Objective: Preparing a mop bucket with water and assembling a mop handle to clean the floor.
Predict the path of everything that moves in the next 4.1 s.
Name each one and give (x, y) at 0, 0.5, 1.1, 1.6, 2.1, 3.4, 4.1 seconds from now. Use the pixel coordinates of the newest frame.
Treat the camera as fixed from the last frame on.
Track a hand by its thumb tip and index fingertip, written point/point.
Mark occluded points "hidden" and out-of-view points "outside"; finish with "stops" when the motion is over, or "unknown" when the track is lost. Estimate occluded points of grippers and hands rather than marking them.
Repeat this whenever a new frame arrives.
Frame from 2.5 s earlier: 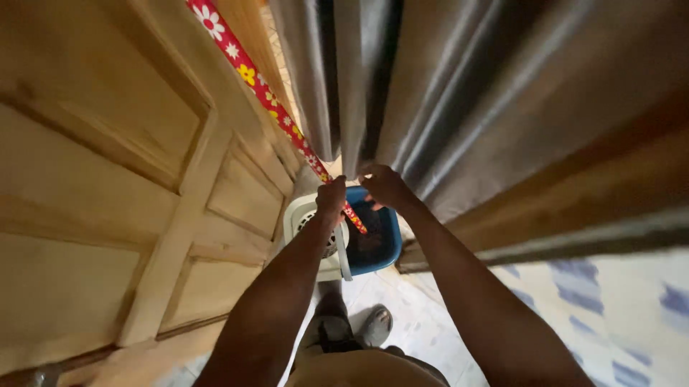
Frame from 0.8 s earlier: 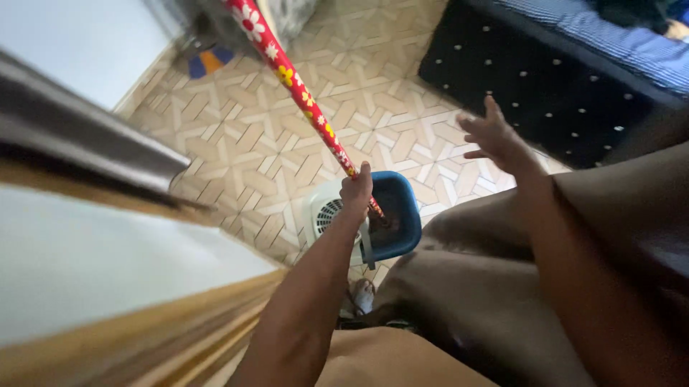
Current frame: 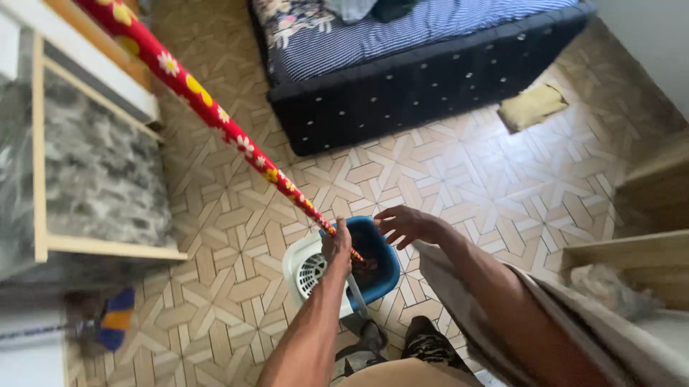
blue mop bucket with white wringer: (342, 267) (354, 242) (428, 234) (463, 214) (488, 192) (490, 198) (490, 198)
mop with red floral handle: (245, 148) (297, 107) (459, 105) (484, 115) (515, 108) (566, 120) (583, 135)
gray-brown satin curtain: (517, 328) (547, 341) (604, 319) (552, 316) outside outside hidden
left hand: (339, 216)/(339, 233) (368, 198)/(359, 211) (461, 211)/(454, 211) (490, 202)/(483, 213) (519, 159)/(510, 166) (548, 151)/(559, 149) (572, 157)/(582, 149)
right hand: (380, 223)/(376, 221) (424, 213)/(424, 207) (482, 166)/(498, 151) (496, 192)/(527, 188) (495, 194)/(525, 193) (565, 109)/(558, 108) (583, 135)/(582, 127)

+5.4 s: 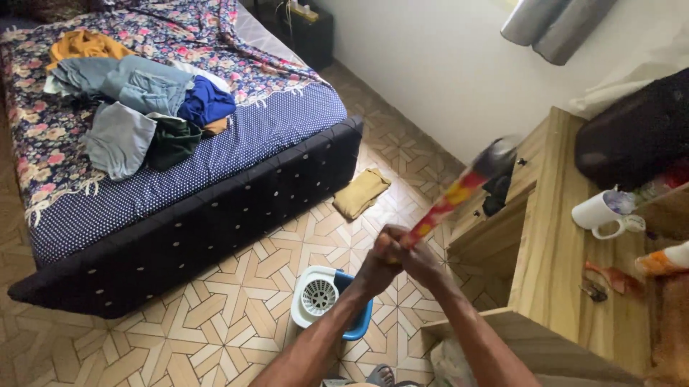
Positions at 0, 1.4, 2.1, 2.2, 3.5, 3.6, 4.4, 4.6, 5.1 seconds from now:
mop with red floral handle: (407, 241) (400, 183) (398, 174) (395, 173) (358, 181) (350, 181) (379, 171) (377, 160) (388, 174)
left hand: (404, 258)/(403, 260) (401, 215)/(395, 213) (396, 215)/(390, 232) (398, 207)/(390, 225) (360, 219)/(348, 204) (357, 212)/(340, 195) (376, 198)/(372, 201) (374, 197)/(372, 216) (377, 216)/(375, 226)
right hand: (383, 236)/(383, 248) (378, 195)/(390, 216) (386, 154)/(395, 186) (385, 129)/(395, 169) (333, 191)/(347, 208) (333, 201)/(334, 207) (358, 184)/(362, 198) (360, 170)/(374, 183) (366, 159)/(375, 189)

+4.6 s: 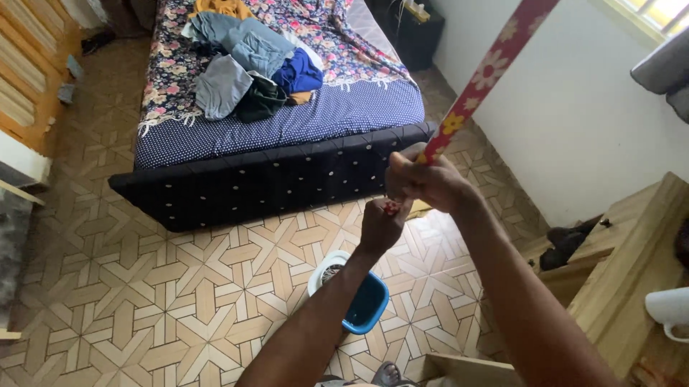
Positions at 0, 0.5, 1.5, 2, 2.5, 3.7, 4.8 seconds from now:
mop with red floral handle: (422, 163) (430, 182) (442, 180) (410, 154) (415, 159) (454, 174) (431, 153)
left hand: (410, 200)/(401, 219) (408, 221)/(403, 231) (421, 213)/(410, 216) (409, 182)/(399, 200) (421, 178)/(411, 183) (445, 206)/(437, 204) (426, 185)/(413, 192)
right hand: (397, 165)/(408, 182) (408, 157)/(408, 189) (422, 152)/(421, 181) (386, 140)/(395, 162) (397, 121)/(405, 160) (448, 139)/(438, 171) (413, 119)/(413, 154)

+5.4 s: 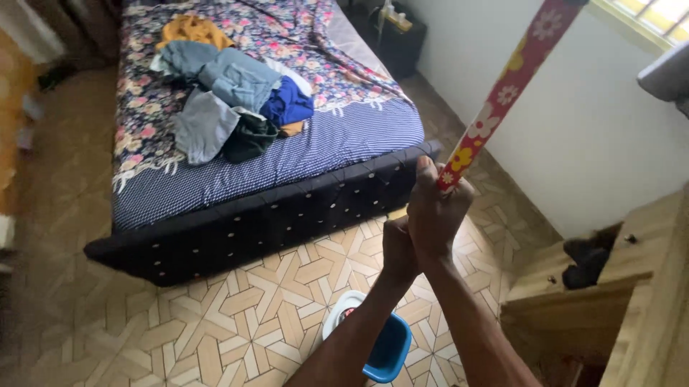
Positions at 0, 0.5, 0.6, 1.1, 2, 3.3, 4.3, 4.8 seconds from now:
mop with red floral handle: (444, 185) (461, 170) (459, 168) (455, 166) (412, 160) (439, 198) (434, 171) (400, 188)
left hand: (441, 234)/(428, 236) (450, 216)/(437, 225) (447, 212)/(438, 222) (449, 204)/(438, 211) (415, 202)/(405, 223) (434, 241)/(421, 251) (430, 211)/(422, 225) (405, 226)/(401, 237)
right hand: (424, 161)/(422, 192) (443, 152)/(444, 177) (441, 151)/(446, 175) (433, 158)/(446, 185) (386, 157)/(402, 179) (419, 184)/(427, 211) (428, 171)/(440, 193) (373, 181)/(385, 207)

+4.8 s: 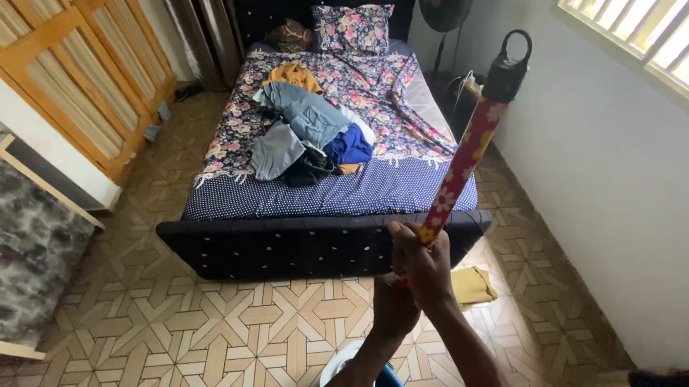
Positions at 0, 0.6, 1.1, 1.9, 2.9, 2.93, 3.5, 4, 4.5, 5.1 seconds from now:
mop with red floral handle: (425, 239) (412, 235) (420, 245) (471, 263) (448, 247) (453, 246) (623, 199) (681, 182) (640, 111) (581, 51)
left hand: (426, 280)/(419, 291) (415, 280)/(404, 290) (426, 288)/(413, 297) (454, 303)/(443, 305) (426, 298)/(422, 287) (431, 292)/(430, 279) (592, 237)/(582, 245) (655, 203)/(642, 217) (622, 144)/(608, 160) (555, 102)/(543, 112)
right hand: (396, 224)/(402, 251) (384, 220)/(390, 246) (396, 227)/(401, 252) (446, 247)/(459, 271) (443, 263)/(425, 265) (453, 259)/(428, 263) (669, 189)/(619, 201) outside/(679, 160) (679, 79)/(635, 93) (592, 38)/(575, 50)

